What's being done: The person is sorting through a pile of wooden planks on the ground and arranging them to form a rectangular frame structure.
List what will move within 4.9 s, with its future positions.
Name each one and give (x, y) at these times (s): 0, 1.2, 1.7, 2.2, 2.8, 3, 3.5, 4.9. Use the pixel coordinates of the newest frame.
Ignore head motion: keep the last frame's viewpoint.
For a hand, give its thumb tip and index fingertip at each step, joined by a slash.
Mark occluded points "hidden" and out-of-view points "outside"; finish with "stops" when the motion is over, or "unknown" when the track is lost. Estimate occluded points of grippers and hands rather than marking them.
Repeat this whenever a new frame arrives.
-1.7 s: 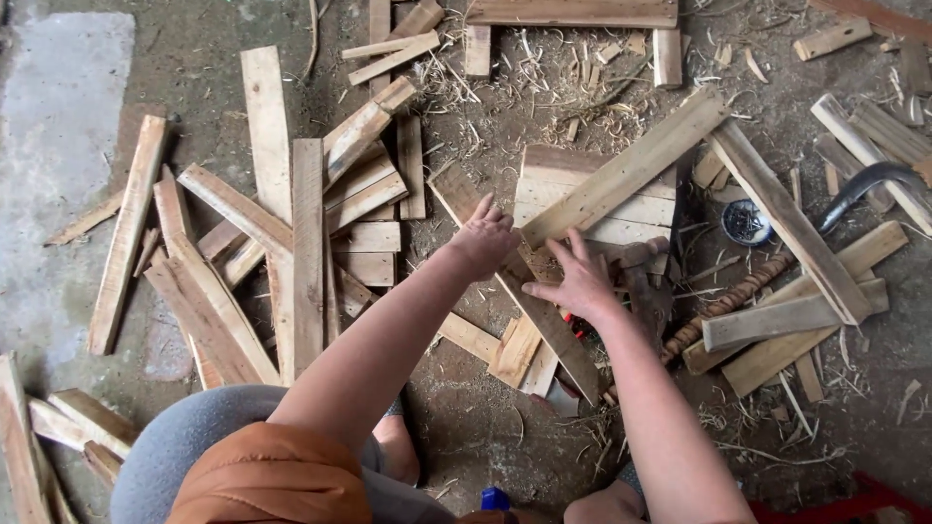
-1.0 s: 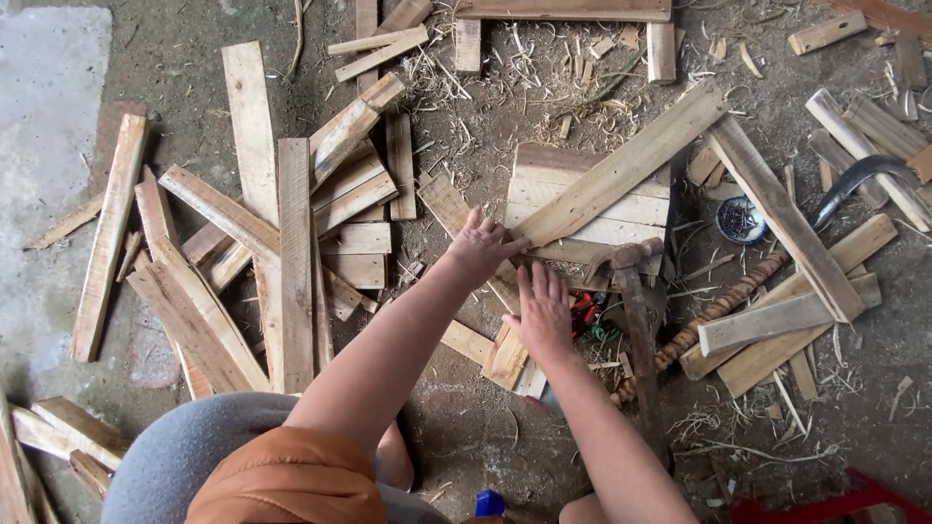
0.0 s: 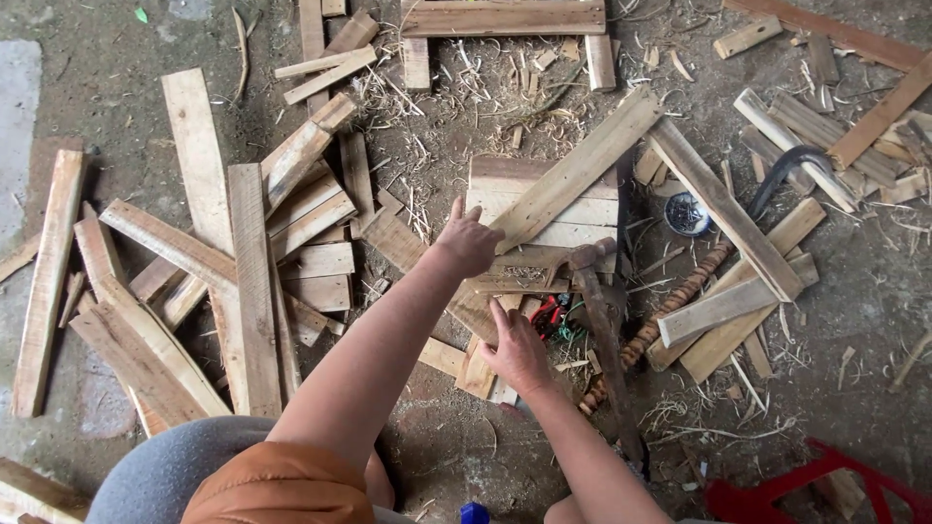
light wooden plank with speckled marks: (466, 297) (612, 399) (689, 381) (727, 236) (706, 187) (702, 187) (705, 179) (708, 180)
L-shaped frame of nailed planks: (574, 172) (574, 183) (568, 176) (556, 181) stops
left hand: (486, 246)/(492, 244) (499, 230)/(500, 228) (483, 234)/(481, 225) (476, 240)/(477, 225) stops
right hand: (485, 345)/(493, 297) (590, 405)/(599, 358) (666, 390)/(677, 342) (702, 244)/(727, 211) (699, 205)/(713, 170) stops

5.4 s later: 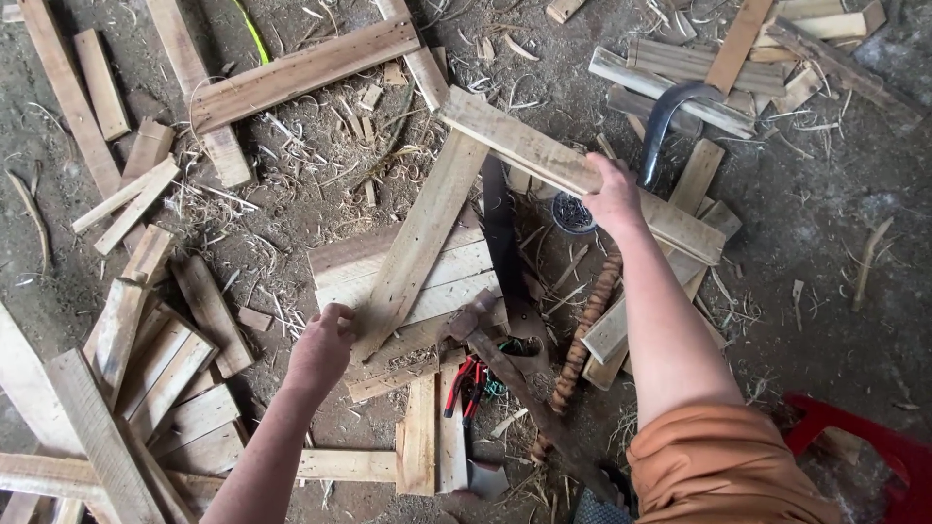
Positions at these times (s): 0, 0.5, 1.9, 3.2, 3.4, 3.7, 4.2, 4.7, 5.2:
light wooden plank with speckled marks: (582, 175) (591, 175) (428, 263) (363, 352) (332, 363) (110, 281) outside outside outside
L-shaped frame of nailed planks: (419, 234) (420, 235) (404, 237) (412, 237) (419, 225) (433, 220) stops
grey-brown rough-sawn plank: (111, 448) (111, 448) (111, 448) (111, 448) (111, 448) (111, 448) (111, 448) (103, 477) outside
tan wooden plank with a whitish end: (58, 477) (58, 477) (58, 477) (58, 477) (58, 477) (58, 477) (58, 477) (93, 454) (162, 457)
left hand: (351, 337)/(351, 318) (356, 337)/(355, 318) (337, 325)/(343, 323) (359, 362)/(369, 359) (315, 359)/(325, 359) (96, 273)/(93, 251) outside (179, 474)/(128, 444) (34, 494)/(29, 509)
right hand: (585, 198)/(586, 158) (587, 199)/(590, 157) (435, 366)/(434, 303) (414, 356)/(376, 316) (421, 353)/(383, 313) (428, 342)/(390, 303) (437, 348)/(396, 305) stops

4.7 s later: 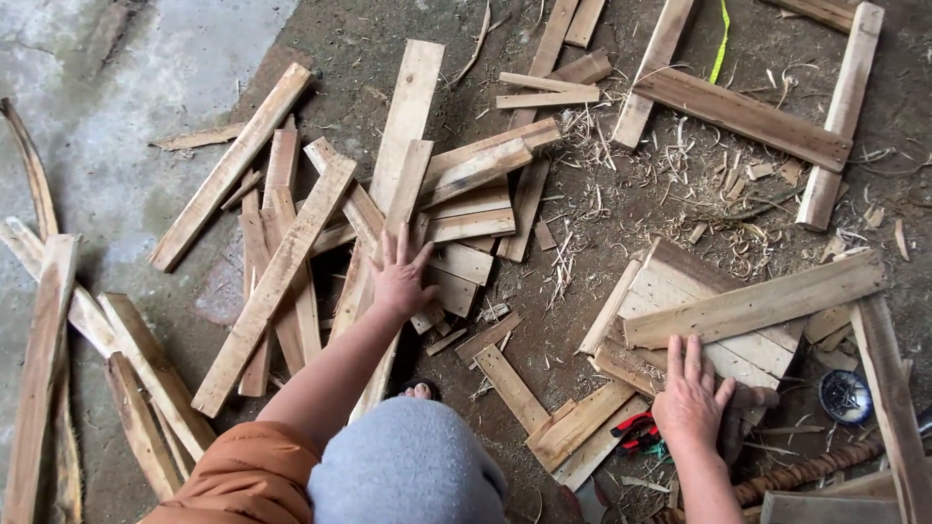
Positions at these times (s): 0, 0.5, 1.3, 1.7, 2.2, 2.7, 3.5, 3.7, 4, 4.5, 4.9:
long wooden plank with a dark stained end: (444, 163) (444, 163) (456, 150) (444, 176) (386, 96) (537, 148) (644, 357) (658, 375) (656, 396) (657, 403) (653, 413)
grey-brown rough-sawn plank: (390, 245) (319, 248) (329, 206) stops
tan wooden plank with a whitish end: (366, 218) (368, 253) (314, 242) stops
left hand: (438, 291)/(430, 243) (374, 220)/(355, 223) (445, 158)/(429, 135) (455, 191)/(432, 173) (377, 102)/(371, 97) (507, 103)/(494, 104) (637, 332)/(632, 331) (651, 357)/(640, 329) (647, 375)/(641, 337) (652, 390)/(646, 340) (640, 367)/(628, 331)
right hand: (672, 396)/(678, 337) (672, 397)/(682, 340) (674, 405)/(686, 344) (673, 403)/(687, 344) (669, 403)/(681, 344) (675, 379)/(674, 339) (675, 355)/(690, 338) (678, 357)/(690, 340) (667, 393)/(682, 360) (608, 416)/(666, 386) (617, 423)/(655, 398)

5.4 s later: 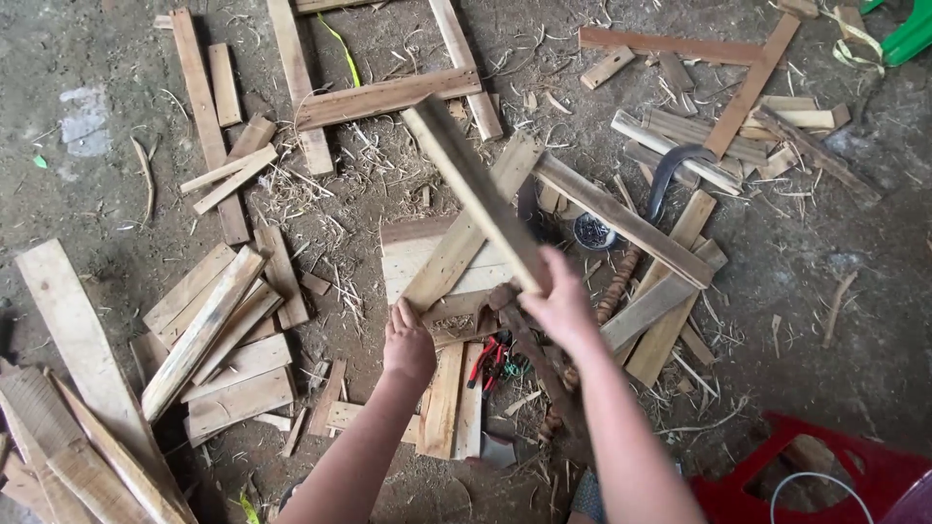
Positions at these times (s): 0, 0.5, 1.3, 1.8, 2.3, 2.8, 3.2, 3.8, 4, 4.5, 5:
long wooden plank with a dark stained end: (521, 262) (632, 218) (616, 202) (449, 231) (439, 264) (409, 293) (233, 154) outside outside outside (153, 499)
L-shaped frame of nailed planks: (469, 230) (467, 226) (477, 212) (473, 209) (462, 225) stops
left hand: (417, 338)/(406, 305) (417, 343)/(408, 303) (427, 340)/(411, 297) (446, 318)/(425, 298) (465, 332)/(441, 319) (418, 306)/(418, 313) (247, 141)/(214, 149) outside outside outside outside
right hand: (518, 300)/(535, 250) (632, 233)/(625, 201) (620, 223)/(621, 189) (447, 273)/(468, 241) (425, 292)/(453, 267) (474, 300)/(451, 268) (483, 292)/(458, 260) (491, 295)/(465, 258) (492, 292)/(469, 253) (498, 290)/(478, 248) (502, 296)/(484, 250)

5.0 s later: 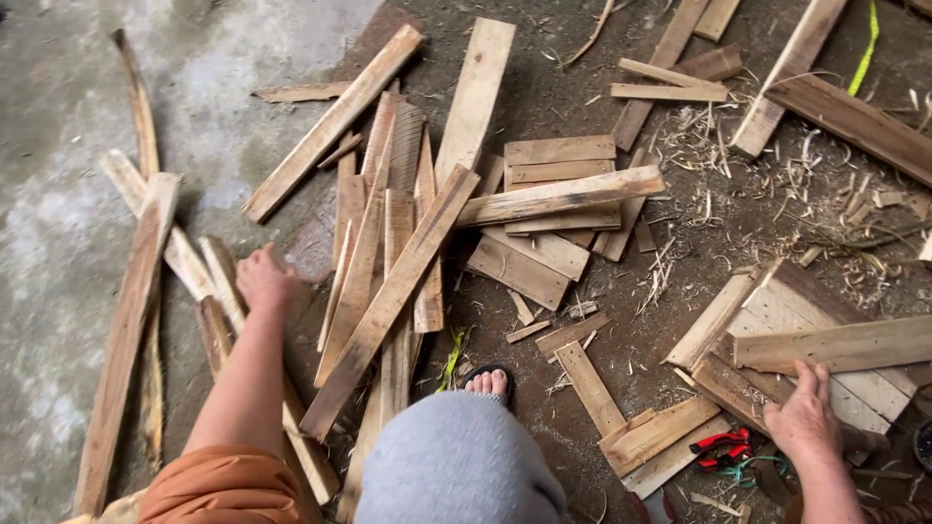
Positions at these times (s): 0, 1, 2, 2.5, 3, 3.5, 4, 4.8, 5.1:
pale wooden plank with orange-tinted edges: (333, 122) (356, 109) (332, 151) (620, 230) outside (930, 348) outside outside outside
L-shaped frame of nailed planks: (852, 345) (852, 345) (890, 352) (878, 349) (881, 359) (918, 371) (906, 356) (924, 356) (924, 356)
left hand: (291, 269)/(271, 246) (301, 205)/(272, 178) (307, 221)/(312, 232) (374, 173)/(394, 160) (802, 419)/(794, 395) (792, 422)/(763, 387) (783, 405)/(777, 368) (720, 377)/(746, 342) (721, 370)/(748, 342)
right hand: (777, 414)/(806, 361) (794, 426)/(827, 379) (769, 422)/(802, 375) (754, 397)/(772, 358) (783, 396)/(793, 356) (869, 396)/(837, 373) outside/(899, 408) outside outside

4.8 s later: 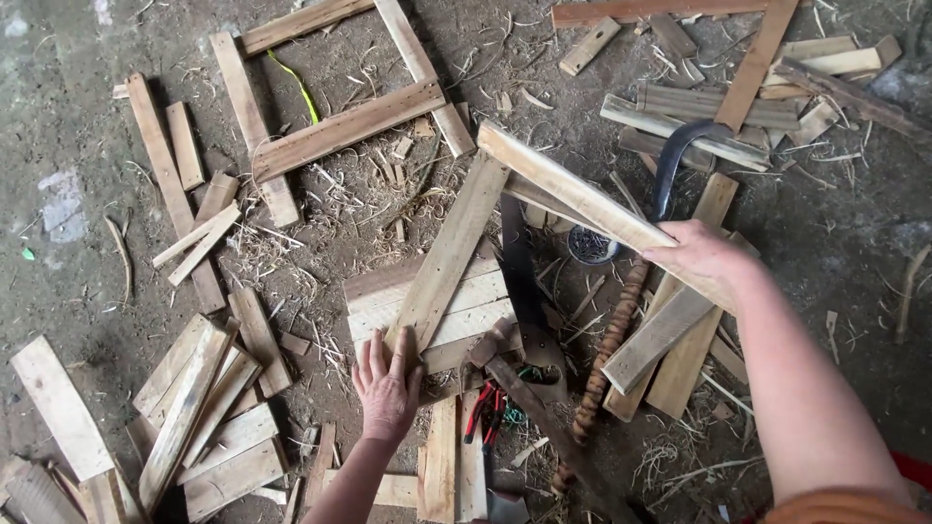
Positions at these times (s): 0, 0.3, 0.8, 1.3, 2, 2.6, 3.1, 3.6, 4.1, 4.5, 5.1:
pale wooden plank with orange-tinted edges: (619, 221) (610, 216) (608, 208) (602, 207) (621, 212) (516, 315) (490, 383) (547, 460) (524, 464) (515, 437) (512, 427)
L-shaped frame of nailed planks: (450, 250) (450, 250) (450, 250) (450, 250) (450, 250) (450, 250) (449, 274) (434, 276) (427, 265) (436, 261) (439, 256)
left hand: (421, 368)/(404, 330) (413, 366)/(405, 329) (410, 364)/(402, 328) (409, 365)/(402, 328) (416, 363)/(407, 325) (422, 371)/(420, 329) (416, 367)/(392, 344) (389, 353)/(390, 361) (362, 333)/(367, 332) (370, 333)/(366, 337) (373, 328)/(366, 336)
right hand: (647, 253)/(647, 233) (647, 243)/(655, 221) (649, 216)/(651, 192) (624, 233)/(635, 197) (632, 233)/(645, 199) (540, 373)/(565, 323) (520, 458)/(536, 410) (575, 476)/(572, 450) (552, 476)/(547, 458) (543, 444)/(548, 427) (533, 429)/(536, 424)

